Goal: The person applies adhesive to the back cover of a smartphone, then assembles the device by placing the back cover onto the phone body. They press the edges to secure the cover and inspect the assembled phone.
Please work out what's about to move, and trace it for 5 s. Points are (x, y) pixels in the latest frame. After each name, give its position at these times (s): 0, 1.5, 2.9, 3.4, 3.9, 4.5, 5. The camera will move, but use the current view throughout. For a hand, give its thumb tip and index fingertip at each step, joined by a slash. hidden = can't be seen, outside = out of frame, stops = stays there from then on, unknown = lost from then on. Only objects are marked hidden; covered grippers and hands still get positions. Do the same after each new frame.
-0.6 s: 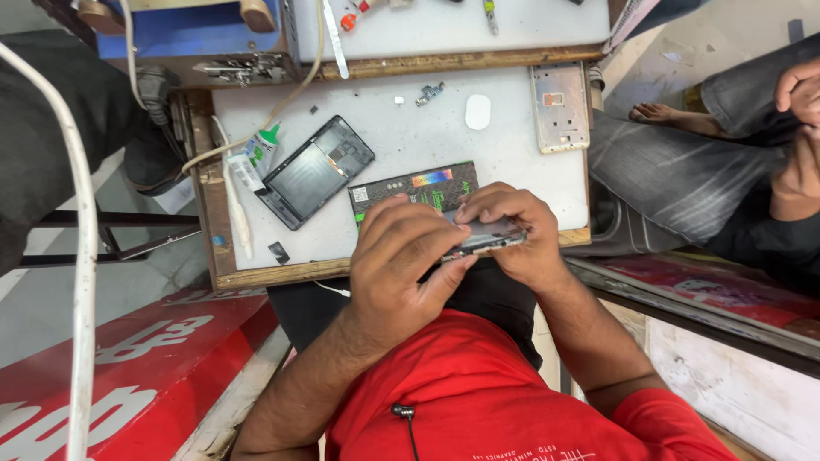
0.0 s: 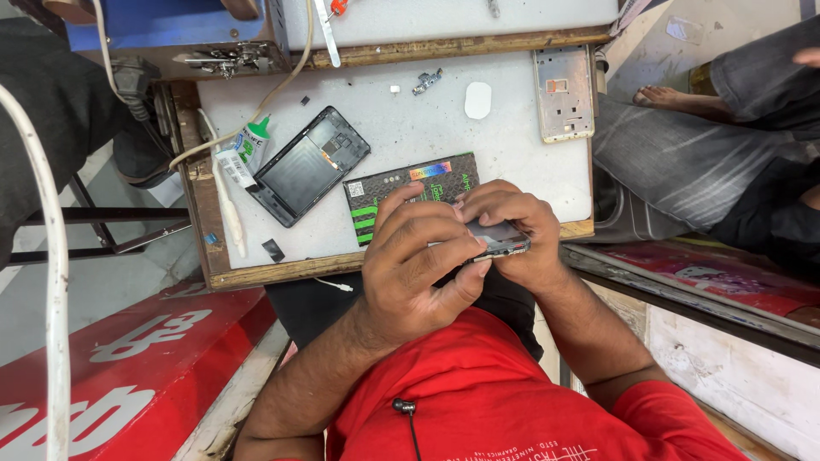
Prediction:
smartphone body with battery and circuit board: (487, 242) (453, 241) (473, 234) (477, 235) (490, 254) (486, 239) (487, 223)
left hand: (488, 263)/(480, 248) (463, 236)/(460, 214) (461, 243)/(444, 197) (464, 255)/(456, 231) (466, 262)/(466, 242) (473, 250)/(469, 229) (355, 186)/(324, 148)
right hand: (465, 252)/(486, 219) (468, 256)/(473, 232) (482, 259)/(487, 226) (510, 237)/(501, 208) (522, 262)/(512, 244) (534, 234)/(502, 174) (497, 217)/(482, 165)

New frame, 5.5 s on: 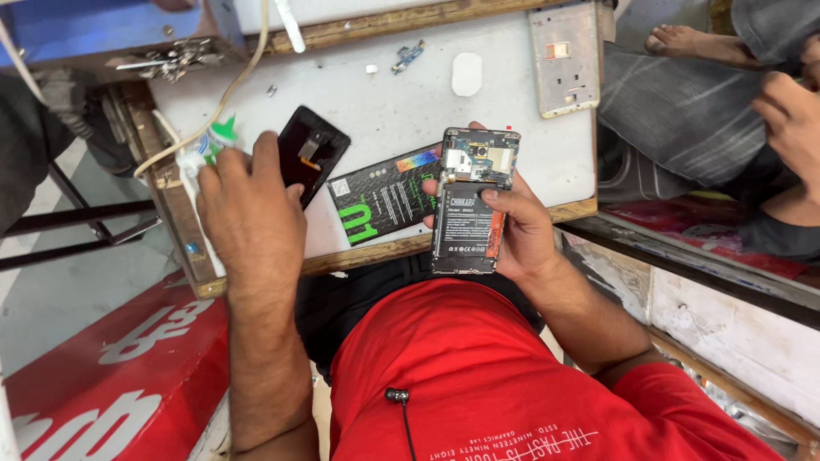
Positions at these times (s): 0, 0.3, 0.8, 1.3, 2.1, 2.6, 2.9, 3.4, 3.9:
smartphone body with battery and circuit board: (473, 201) (474, 196) (468, 190) (461, 189) (462, 181) (463, 179) (447, 193) (452, 293) (454, 304)
black phone back cover: (301, 164) (304, 179) (327, 194) (413, 178) (480, 168) (482, 171) (466, 186) (455, 279) (456, 284)
left hand: (300, 195)/(268, 138) (296, 192)/(283, 167) (282, 188)/(360, 155) (431, 216)/(394, 144) (491, 211)/(451, 146) (489, 209)/(456, 141) (440, 235)/(438, 177) (438, 312)/(427, 274) (458, 314)/(451, 286)
right hand: (487, 195)/(470, 125) (491, 195)/(474, 117) (490, 186)/(474, 114) (507, 168)/(452, 123) (539, 172)/(455, 131) (536, 177)/(450, 136) (489, 209)/(479, 148) (468, 307)/(454, 283) (463, 319)/(452, 289)

